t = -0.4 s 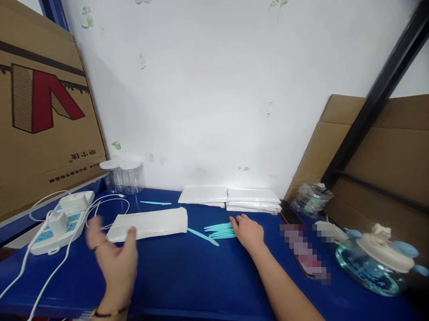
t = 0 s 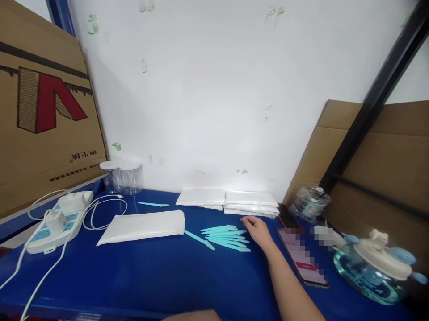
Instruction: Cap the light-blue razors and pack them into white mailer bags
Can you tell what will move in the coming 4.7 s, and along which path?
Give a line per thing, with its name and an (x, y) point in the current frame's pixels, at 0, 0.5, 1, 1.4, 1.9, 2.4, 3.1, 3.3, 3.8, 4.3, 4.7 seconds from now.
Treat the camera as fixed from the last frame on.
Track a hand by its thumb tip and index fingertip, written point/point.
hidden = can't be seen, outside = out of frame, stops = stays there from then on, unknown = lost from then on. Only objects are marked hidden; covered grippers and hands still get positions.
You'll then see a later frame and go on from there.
light-blue razor: (199, 239) (216, 255) (220, 257) stops
light-blue razor: hidden hidden hidden hidden hidden hidden (212, 235) (213, 231) (208, 222) hidden hidden
light-blue razor: hidden hidden hidden hidden (207, 232) (210, 231) (208, 219) (209, 219) (209, 219) hidden hidden
light-blue razor: hidden (227, 233) (238, 207) (231, 209) (211, 215) stops
left hand: outside (199, 253)/(202, 252) (237, 255)/(238, 228) (223, 260)/(228, 235) (204, 216)/(205, 219) (206, 231)/(206, 229) (209, 232)/(208, 229) (210, 230)/(209, 231) (209, 226)/(208, 222) (204, 223)/(203, 223) (214, 234)/(211, 231)
right hand: (244, 219)/(240, 221) (244, 235)/(240, 233) (248, 217)/(248, 217) (242, 218)/(242, 219) (238, 219)/(238, 221) (225, 231)/(224, 229) (232, 226)/(232, 227) (223, 232)/(224, 233) (229, 231)/(230, 229) (236, 228)/(238, 226) (233, 249)/(236, 244)

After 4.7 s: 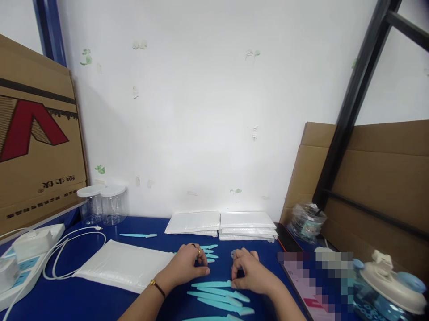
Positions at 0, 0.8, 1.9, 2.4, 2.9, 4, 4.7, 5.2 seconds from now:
light-blue razor: (214, 319) (214, 319) (214, 319) (214, 319) (214, 319) (219, 297) (209, 258) (208, 255)
light-blue razor: hidden hidden (214, 297) (209, 268) (208, 265) (208, 265) (208, 265) hidden
left hand: (209, 273)/(206, 268) (198, 255)/(197, 258) (205, 262)/(203, 261) (205, 266)/(205, 270) (217, 308)/(214, 298) (217, 307)/(214, 303) (210, 257)/(209, 267) (207, 255)/(204, 265)
right hand: (233, 291)/(235, 284) (236, 261)/(236, 262) (234, 286)/(236, 280) (233, 272)/(234, 272) (239, 299)/(239, 289) (238, 304)/(235, 299) (247, 262)/(245, 265) (253, 282)/(248, 280)

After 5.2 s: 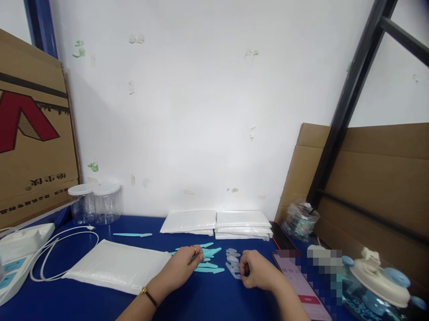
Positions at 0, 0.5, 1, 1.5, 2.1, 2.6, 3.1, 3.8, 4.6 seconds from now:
light-blue razor: (204, 254) (205, 255) (207, 258) (212, 293) outside stops
light-blue razor: hidden hidden hidden hidden (204, 267) (204, 268) (204, 269) (203, 269) (206, 283)
clear razor cap: hidden (237, 256) (225, 257) (224, 290) outside stops
clear razor cap: hidden hidden hidden hidden (225, 266) (223, 266) (219, 268) (225, 267) (222, 278)
left hand: (204, 254)/(200, 264) (205, 256)/(203, 268) (203, 259)/(206, 273) (209, 291)/(207, 299) (200, 266)/(199, 271) (196, 267)/(195, 274) (197, 267)/(197, 273) (196, 266)/(196, 273) (201, 282)/(202, 276)
right hand: (248, 280)/(244, 279) (239, 263)/(238, 263) (231, 257)/(229, 260) (229, 288)/(227, 292) (233, 266)/(226, 266) (232, 265)/(226, 269) (227, 269)/(222, 271) (232, 267)/(228, 270) (236, 266)/(231, 270)

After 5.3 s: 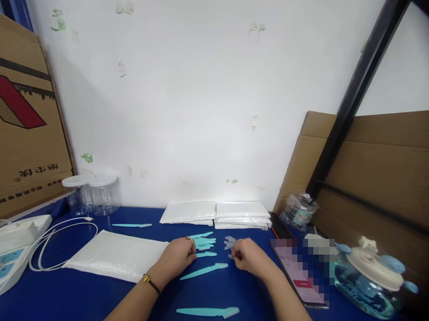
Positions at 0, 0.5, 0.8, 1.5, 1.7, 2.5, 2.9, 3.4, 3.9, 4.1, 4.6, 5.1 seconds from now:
light-blue razor: (200, 255) (200, 256) (203, 260) (206, 277) stops
light-blue razor: hidden hidden hidden (200, 246) (198, 245) (206, 255) (208, 262) (204, 266) stops
light-blue razor: hidden hidden hidden hidden hidden hidden hidden (197, 244) (201, 255) (203, 256) (205, 256) (204, 261)
clear razor cap: (231, 257) (216, 254) (212, 258) (226, 277) stops
clear razor cap: hidden hidden hidden hidden (231, 254) (219, 254) (219, 261) (222, 262) stops
clear razor cap: hidden hidden hidden hidden hidden hidden hidden (235, 249) (227, 249) (222, 252) (217, 256) (220, 258)
left hand: (193, 256)/(194, 256) (193, 256)/(195, 258) (197, 260)/(198, 263) (190, 250)/(193, 251) (191, 249)/(195, 246) (203, 253)/(202, 260) (207, 261)/(207, 267) (192, 246)/(195, 245) (195, 255)/(195, 257) (196, 256)/(197, 258) (200, 259)/(201, 260) (193, 246)/(194, 245)
right hand: (240, 259)/(234, 263) (226, 254)/(222, 259) (220, 258)/(216, 263) (239, 255)/(236, 255) (240, 257)/(236, 254) (226, 255)/(222, 258) (224, 261)/(219, 265) (240, 250)/(235, 249) (232, 252)/(229, 252) (227, 254)/(224, 255) (220, 257)/(215, 259) (236, 251)/(230, 247)

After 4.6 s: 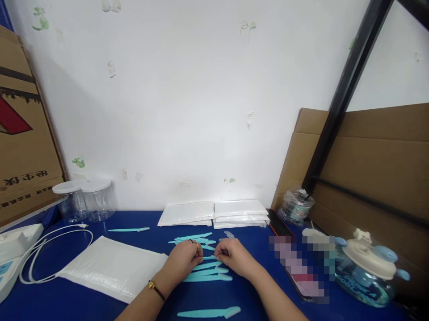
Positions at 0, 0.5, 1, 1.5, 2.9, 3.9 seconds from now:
light-blue razor: hidden (199, 246) (202, 251) (203, 254) hidden (204, 261)
clear razor cap: hidden (231, 249) (223, 249) (220, 253) hidden (220, 261)
clear razor cap: hidden hidden hidden (223, 240) (220, 246) (218, 254)
left hand: (200, 260)/(201, 262) (193, 248)/(194, 247) (194, 251)/(195, 252) (197, 255)/(198, 254) (196, 245)/(195, 253) (193, 243)/(195, 240)
right hand: (220, 257)/(215, 259) (236, 250)/(230, 247) (229, 251)/(225, 250) (226, 255)/(223, 252) (227, 246)/(223, 247) (236, 236)/(232, 237)

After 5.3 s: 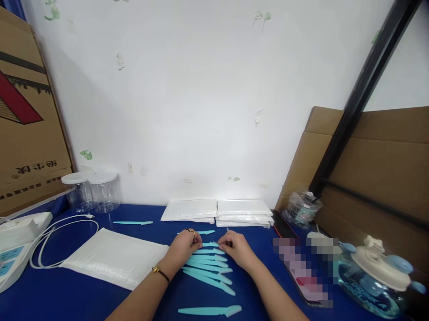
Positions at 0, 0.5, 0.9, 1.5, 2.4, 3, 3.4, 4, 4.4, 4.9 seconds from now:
light-blue razor: (198, 233) (198, 233) (198, 233) (199, 241) (206, 236) (205, 246) hidden hidden hidden hidden
clear razor cap: (228, 229) (228, 229) (229, 234) (231, 240) (222, 230) (218, 245) hidden hidden hidden hidden
bunch of light-blue razors: hidden hidden hidden hidden hidden (211, 263) (214, 286) (213, 293) (218, 279) (201, 274)
left hand: (201, 244)/(201, 246) (198, 247)/(199, 248) (199, 243)/(201, 238) (192, 240)/(195, 240) (198, 237)/(199, 239) (208, 280)/(207, 236) (208, 312)/(214, 265) (215, 303)/(216, 284) (221, 288)/(219, 274) (221, 260)/(216, 276)
right hand: (222, 246)/(218, 247) (222, 247)/(217, 247) (227, 236)/(223, 237) (236, 239)/(232, 240) (226, 225)/(225, 226) (222, 245)/(221, 243) outside/(211, 271) (223, 302)/(215, 283) (228, 290)/(221, 282) (185, 254)/(189, 260)

